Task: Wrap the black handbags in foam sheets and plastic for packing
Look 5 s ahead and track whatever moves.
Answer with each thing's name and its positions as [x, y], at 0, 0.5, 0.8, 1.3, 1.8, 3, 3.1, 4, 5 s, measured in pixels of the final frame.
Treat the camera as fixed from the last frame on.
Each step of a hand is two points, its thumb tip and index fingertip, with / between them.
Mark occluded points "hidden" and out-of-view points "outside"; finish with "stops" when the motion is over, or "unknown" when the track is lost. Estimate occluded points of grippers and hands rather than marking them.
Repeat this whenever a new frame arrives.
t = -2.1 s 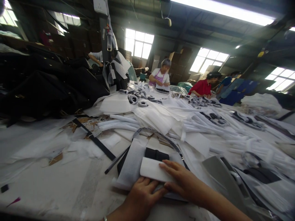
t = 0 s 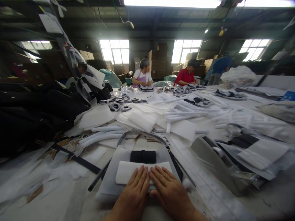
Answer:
left hand: [146, 190]/[151, 175] [137, 189]/[154, 178] [145, 194]/[153, 177] [141, 189]/[152, 177] [143, 198]/[153, 177] [143, 185]/[153, 175] [144, 185]/[152, 175] [145, 186]/[154, 179] [150, 187]/[162, 179]
right hand: [151, 187]/[148, 172] [177, 201]/[175, 216] [168, 202]/[168, 211] [162, 203]/[161, 205] [167, 197]/[162, 188] [133, 213]/[129, 197] [134, 214]/[130, 198] [172, 190]/[161, 180] [181, 186]/[176, 190]

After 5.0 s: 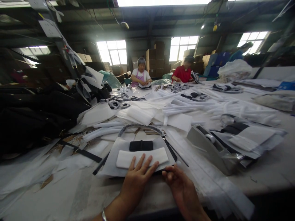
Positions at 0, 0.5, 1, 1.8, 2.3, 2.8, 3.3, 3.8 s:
black handbag with translucent foam sheet: [140, 155] [139, 154] [135, 151] [126, 150] [130, 150] [137, 158] stops
folded white foam pad: [142, 159] [139, 157] [133, 152] [126, 145] [130, 146] [140, 162] stops
thin translucent wrapping strip: hidden hidden hidden [174, 161] [153, 166] [153, 148] [154, 136] [154, 132]
left hand: [147, 170]/[158, 163] [149, 170]/[156, 160] [142, 161]/[148, 152] [134, 153]/[137, 140] [135, 156]/[140, 145] [147, 171]/[154, 163] [149, 177]/[155, 169] [149, 177]/[155, 169]
right hand: [174, 166]/[170, 169] [175, 162]/[170, 169] [193, 165]/[190, 162] [168, 169]/[167, 172] [147, 169]/[145, 155] unknown

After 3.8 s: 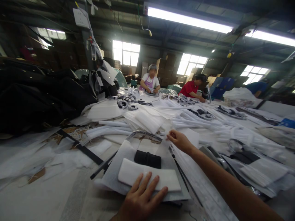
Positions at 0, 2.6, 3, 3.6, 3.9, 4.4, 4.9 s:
thin translucent wrapping strip: [165, 143] hidden [168, 176] [168, 170] [171, 173] [171, 179] hidden
left hand: [159, 195]/[167, 188] [157, 192]/[166, 183] [158, 192]/[166, 182] [158, 191]/[166, 182] [158, 191]/[166, 182] [161, 194]/[172, 186] [160, 194]/[171, 187]

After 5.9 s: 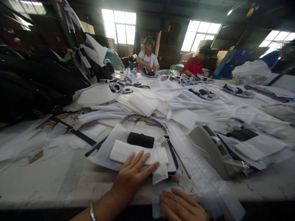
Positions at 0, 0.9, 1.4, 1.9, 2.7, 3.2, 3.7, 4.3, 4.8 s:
thin translucent wrapping strip: hidden [160, 164] [160, 168] [160, 167] [161, 166] [159, 161] [159, 159] stops
left hand: [147, 169]/[159, 163] [149, 174]/[157, 165] [148, 175]/[158, 166] [147, 174]/[158, 168] [148, 175]/[159, 168] [149, 173]/[157, 168] [149, 175]/[154, 170] [149, 173]/[158, 167] [144, 170]/[159, 168]

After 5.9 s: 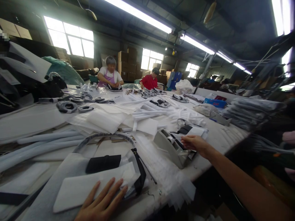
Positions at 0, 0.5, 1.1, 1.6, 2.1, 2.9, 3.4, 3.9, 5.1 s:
piece of clear tape: hidden [187, 156] [137, 186] [121, 182] [122, 181] [123, 177] stops
left hand: [104, 203]/[126, 189] [103, 204]/[127, 189] [113, 200]/[126, 188] [119, 199]/[124, 188] [119, 198]/[123, 188] [117, 200]/[125, 187] unknown

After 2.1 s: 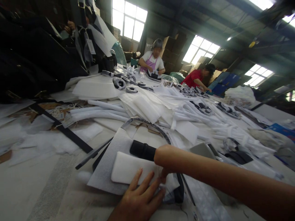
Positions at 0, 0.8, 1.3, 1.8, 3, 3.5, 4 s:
thin translucent wrapping strip: [169, 179] [169, 179] [164, 173] [168, 174] [171, 182] [169, 182] [168, 179]
right hand: [154, 181]/[160, 172] [161, 138]/[163, 138] [160, 185]/[158, 159] [163, 176]/[156, 147] [185, 197]/[179, 198] [177, 203]/[171, 195] [189, 215]/[181, 212]

